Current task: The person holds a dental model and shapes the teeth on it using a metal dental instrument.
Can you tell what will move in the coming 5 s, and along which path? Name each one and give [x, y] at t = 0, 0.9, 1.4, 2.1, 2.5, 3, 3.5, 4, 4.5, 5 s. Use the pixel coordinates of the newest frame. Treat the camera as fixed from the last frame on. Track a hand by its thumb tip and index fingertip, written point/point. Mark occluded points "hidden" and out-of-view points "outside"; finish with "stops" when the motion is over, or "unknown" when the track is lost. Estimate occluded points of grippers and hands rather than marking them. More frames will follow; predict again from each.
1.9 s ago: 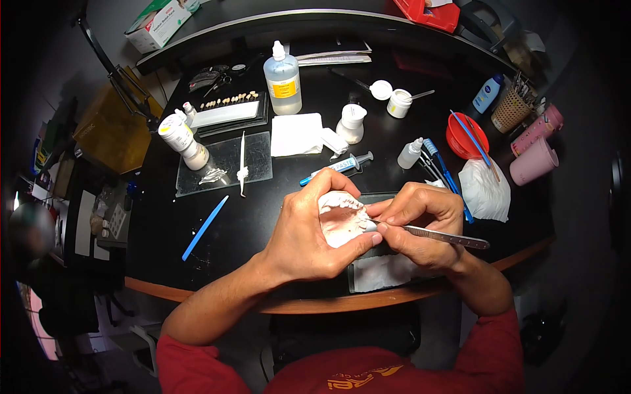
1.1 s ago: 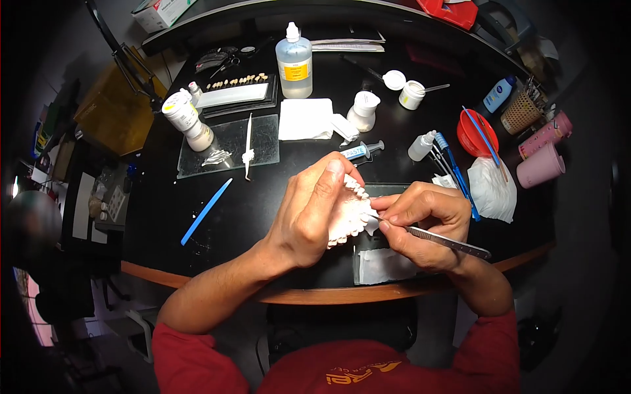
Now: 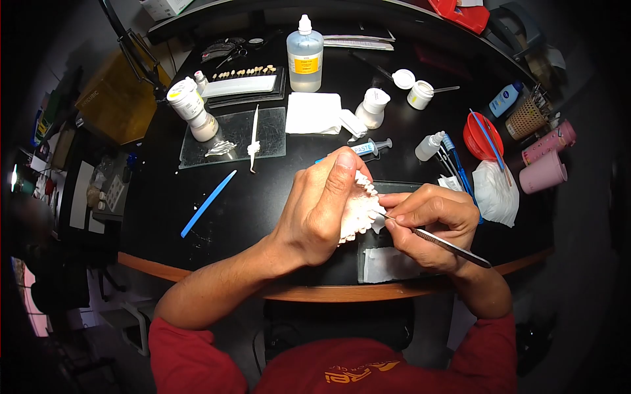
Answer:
white plaster dental model: [359, 208] [354, 201] [352, 200] [353, 201] [362, 215] [365, 218] [368, 220] stops
left hand: [340, 147]/[365, 185] [331, 141]/[368, 174] [329, 139]/[365, 173] [326, 137]/[371, 178] [347, 151]/[383, 198] [356, 155]/[382, 195] [354, 158]/[387, 181] [355, 158]/[389, 181] [357, 161]/[387, 182] [358, 165]/[386, 180]
right hand: [392, 221]/[400, 223] [399, 229]/[411, 230] [388, 234]/[394, 231] [393, 230]/[404, 226] [396, 220]/[405, 219] stops

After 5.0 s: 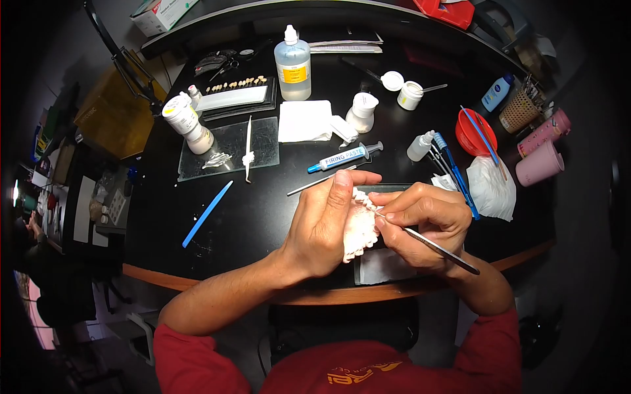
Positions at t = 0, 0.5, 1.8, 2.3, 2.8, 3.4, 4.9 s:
white plaster dental model: [359, 226] [359, 227] [361, 228] [373, 180] [372, 214] [366, 205] [372, 162]
metal dental scalpel: [429, 243] [434, 245] [447, 255] [469, 196] [452, 235] [450, 224] [455, 212]
left hand: [343, 171]/[375, 183] [348, 174]/[375, 181] [358, 184]/[379, 196] [357, 117]/[394, 147] [366, 159]/[389, 180] [343, 132]/[399, 177] [396, 198]/[382, 130]
right hand: [383, 219]/[391, 222] [389, 222]/[399, 226] [398, 229]/[410, 233] [411, 181]/[424, 183] [403, 211]/[416, 213] [403, 202]/[415, 205] [410, 186]/[421, 184]

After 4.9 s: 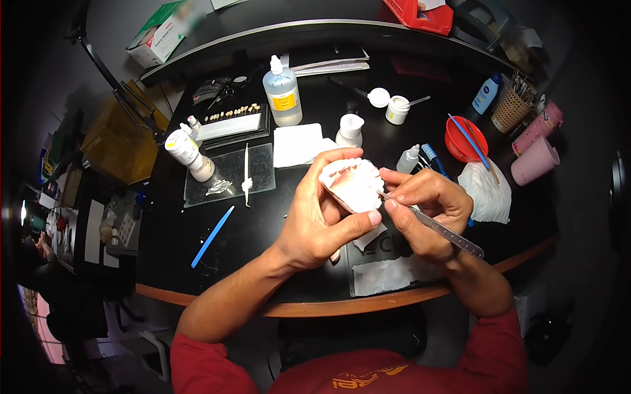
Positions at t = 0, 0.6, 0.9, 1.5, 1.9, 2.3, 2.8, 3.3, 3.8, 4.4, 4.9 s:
left hand: [374, 217]/[361, 154] [370, 220]/[363, 154] [373, 228]/[366, 148] [377, 214]/[352, 145] [377, 213]/[348, 149] [378, 214]/[351, 148] [380, 213]/[353, 147] [382, 214]/[357, 150] [385, 217]/[355, 155] stops
right hand: [390, 205]/[398, 202] [397, 205]/[406, 207] [401, 208]/[412, 211] [394, 211]/[406, 210] [390, 210]/[400, 209] [390, 209]/[398, 209] [390, 208]/[397, 210] [391, 213]/[396, 213] [390, 214]/[399, 217] stops

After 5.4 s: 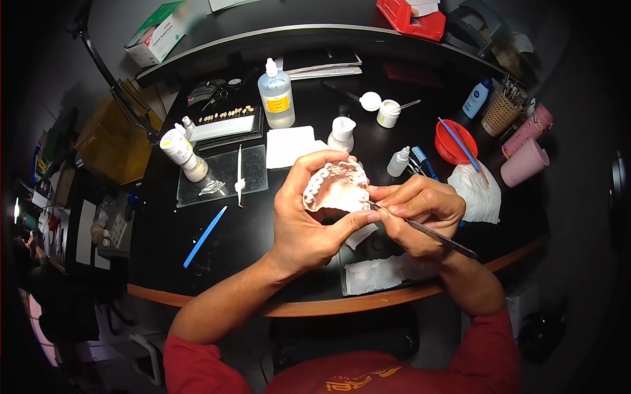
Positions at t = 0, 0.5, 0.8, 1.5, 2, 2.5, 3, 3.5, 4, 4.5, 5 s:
metal dental scalpel: [425, 230] [426, 225] [425, 224] [422, 225] [426, 212] [426, 184] [423, 196] [425, 219] stops
left hand: [378, 218]/[349, 157] [378, 221]/[348, 160] [376, 219]/[347, 161] [372, 209]/[346, 152] [371, 208]/[343, 151] [368, 207]/[341, 150] [370, 210]/[341, 150] [373, 210]/[338, 148] [371, 213]/[340, 151] stops
right hand: [382, 215]/[392, 215] [384, 215]/[394, 216] [382, 215]/[391, 217] [379, 210]/[386, 207] [381, 206]/[391, 204] [409, 172]/[403, 178] [390, 199]/[391, 186] [380, 208]/[392, 207] [381, 211]/[396, 213] stops

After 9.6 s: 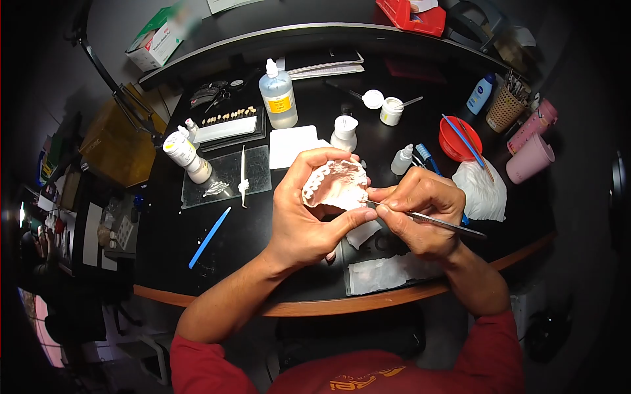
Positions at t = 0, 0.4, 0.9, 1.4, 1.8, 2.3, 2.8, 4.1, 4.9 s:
white plaster dental model: [336, 184] [337, 185] [318, 168] [311, 159] [305, 157] [333, 181] [334, 182] [338, 184] [345, 187]
metal dental scalpel: [427, 219] [428, 217] [454, 173] [430, 199] [432, 197] [425, 216] [425, 217] [428, 219] [427, 213]
left hand: [372, 215]/[349, 154] [373, 215]/[350, 156] [353, 188]/[329, 143] [346, 182]/[310, 128] [342, 179]/[305, 126] [369, 210]/[341, 145] [370, 212]/[344, 147] [373, 215]/[344, 150] [371, 216]/[351, 156]
right hand: [382, 208]/[394, 213] [381, 207]/[394, 210] [412, 160]/[422, 162] [384, 192]/[391, 189] [388, 187]/[396, 183] [382, 207]/[394, 205] [380, 209]/[394, 209] [382, 209]/[396, 208] [382, 197]/[396, 196]

